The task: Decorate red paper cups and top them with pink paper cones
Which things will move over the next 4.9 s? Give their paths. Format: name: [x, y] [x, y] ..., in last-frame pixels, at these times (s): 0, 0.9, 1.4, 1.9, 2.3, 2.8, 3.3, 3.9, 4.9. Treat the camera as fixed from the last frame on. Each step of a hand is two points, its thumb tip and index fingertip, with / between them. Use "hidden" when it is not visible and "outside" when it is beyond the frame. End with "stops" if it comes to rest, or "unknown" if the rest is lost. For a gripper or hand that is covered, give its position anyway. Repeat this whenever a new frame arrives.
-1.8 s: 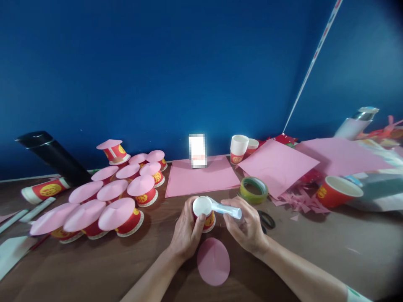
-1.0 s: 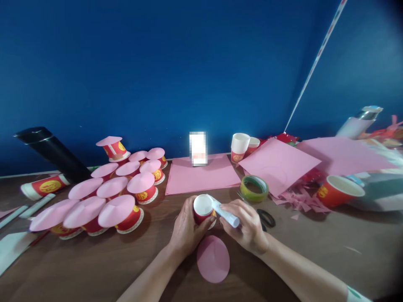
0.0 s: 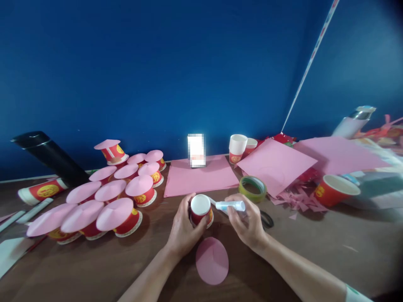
white and blue glue tube: [230, 206] [230, 199] [232, 196] [230, 193] [228, 195] [235, 198] [230, 202] stops
left hand: [205, 215]/[197, 197] [209, 220]/[197, 201] [204, 220]/[201, 197] [204, 217]/[196, 205] [210, 224]/[200, 201] [207, 221]/[198, 200] [207, 221]/[201, 202] stops
right hand: [229, 208]/[227, 203] [232, 198]/[228, 196] [234, 195]/[231, 194] [228, 199]/[225, 190] [228, 203]/[226, 188] [233, 202]/[230, 195] [228, 206]/[226, 198] stops

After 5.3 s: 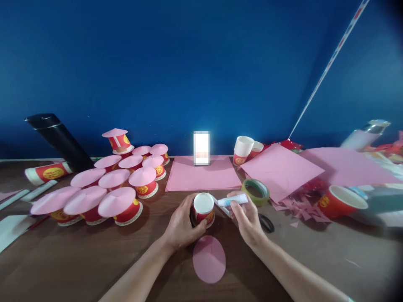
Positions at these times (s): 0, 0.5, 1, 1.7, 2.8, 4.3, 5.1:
red paper cup with white base: [204, 210] [205, 212] [205, 211] [205, 212] [205, 212] [205, 211] [197, 203]
left hand: [205, 220]/[205, 197] [209, 219]/[206, 200] [210, 219]/[206, 201] [209, 220]/[206, 202] [208, 219]/[206, 201] [209, 219]/[204, 196] [198, 213]/[189, 186]
right hand: [232, 201]/[230, 198] [228, 204]/[229, 200] [227, 206]/[228, 203] [226, 209]/[228, 206] [226, 208]/[228, 205] [229, 201]/[229, 195] [229, 207]/[230, 204]

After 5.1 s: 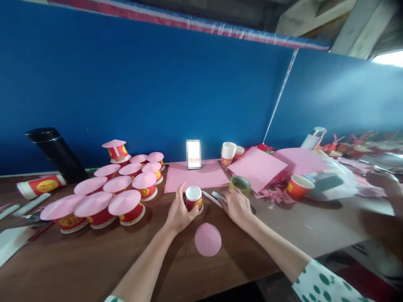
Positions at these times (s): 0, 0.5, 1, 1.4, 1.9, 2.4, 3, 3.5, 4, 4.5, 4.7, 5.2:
pink paper cone: [208, 240] [207, 239] [209, 241] [214, 235] [215, 236] [216, 237] [218, 238] [217, 239] [217, 238] [217, 239] [216, 239] [213, 244]
left hand: [196, 205]/[187, 185] [197, 207]/[185, 183] [200, 209]/[190, 185] [186, 201]/[185, 185] [177, 187]/[181, 188] [189, 219]/[188, 213] [191, 239]/[190, 229] [192, 240]/[193, 243] [199, 236]/[198, 239] [202, 234]/[201, 236] [193, 226]/[190, 222] [196, 215]/[188, 195]
right hand: [220, 199]/[221, 197] [210, 249]/[208, 222] [213, 253]/[207, 234] [219, 241]/[213, 229] [220, 245]/[217, 230] [222, 246]/[217, 231] [221, 244]/[217, 232] [221, 245]/[216, 232] [220, 244]/[216, 232] [220, 244]/[216, 232] [220, 243]/[215, 232] [219, 249]/[210, 234]

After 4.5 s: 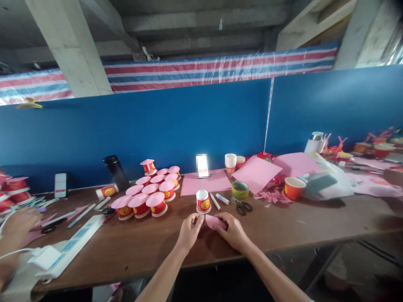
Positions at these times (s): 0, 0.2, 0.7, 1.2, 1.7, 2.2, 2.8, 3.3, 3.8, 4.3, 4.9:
red paper cup with white base: [203, 201] [203, 201] [203, 200] [204, 200] [201, 198] stops
pink paper cone: [215, 223] [215, 223] [213, 227] [212, 229] stops
left hand: [203, 216]/[204, 220] [198, 213]/[197, 212] [202, 209]/[196, 194] [207, 207]/[199, 200] [203, 205]/[196, 195] [200, 204]/[193, 195] stops
right hand: [217, 226]/[214, 218] [218, 226]/[214, 218] [217, 230]/[211, 220] [215, 234]/[210, 222] [217, 212]/[216, 203] [199, 200]/[202, 191] [197, 198]/[200, 192] [198, 198]/[201, 191] [203, 197]/[207, 192] [199, 198]/[202, 193] [200, 197]/[202, 194]

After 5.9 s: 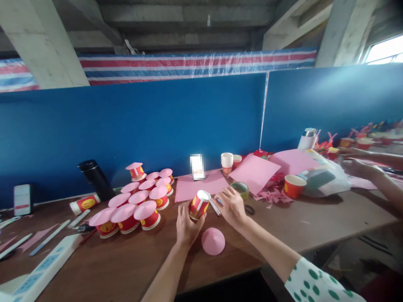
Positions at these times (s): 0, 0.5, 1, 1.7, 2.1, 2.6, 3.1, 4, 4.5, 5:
white and blue glue tube: [219, 200] hidden hidden [209, 199] [209, 198] [210, 198] [217, 202] [222, 203] stops
pink paper cone: [213, 241] [213, 241] [213, 241] [213, 241] [213, 241] [213, 241] [213, 241] [213, 242] [217, 235] [228, 220]
left hand: [201, 213]/[193, 201] [202, 213]/[193, 201] [201, 213]/[192, 201] [201, 213]/[193, 202] [201, 213]/[193, 202] [202, 213]/[194, 202] [200, 213]/[192, 202] [201, 214]/[192, 202] [202, 216]/[195, 205] [202, 225]/[194, 209]
right hand: [214, 198]/[216, 201] [214, 197]/[215, 201] [214, 200]/[215, 205] [211, 206]/[203, 201] [211, 204]/[204, 198] [212, 204]/[204, 199] [212, 201]/[207, 198] [215, 254]/[209, 233] [219, 240]/[214, 226] [231, 219]/[225, 215]

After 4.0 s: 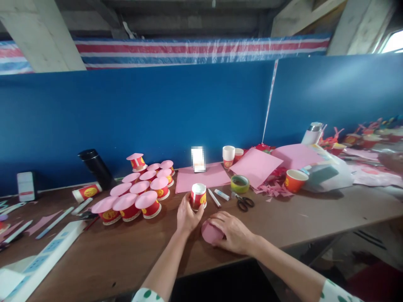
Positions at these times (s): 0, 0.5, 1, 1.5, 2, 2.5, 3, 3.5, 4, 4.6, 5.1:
pink paper cone: [212, 232] [217, 225] [229, 212] [221, 232] [217, 224] [204, 192] stops
left hand: [201, 205]/[193, 193] [202, 207]/[195, 196] [202, 215]/[194, 200] [209, 221]/[214, 228] [208, 225]/[209, 227] [196, 188]/[196, 191] [195, 185]/[192, 188] [194, 189]/[192, 191] [194, 190]/[192, 193] [194, 207]/[199, 194] [189, 210]/[197, 195]
right hand: [214, 243]/[208, 223] [219, 230]/[214, 217] [231, 211]/[225, 206] [224, 239]/[217, 225] [226, 214]/[222, 213] [210, 185]/[210, 184] [207, 180]/[207, 180] [206, 185]/[206, 184] [206, 186]/[206, 186] [210, 202]/[205, 187] [211, 207]/[204, 193]

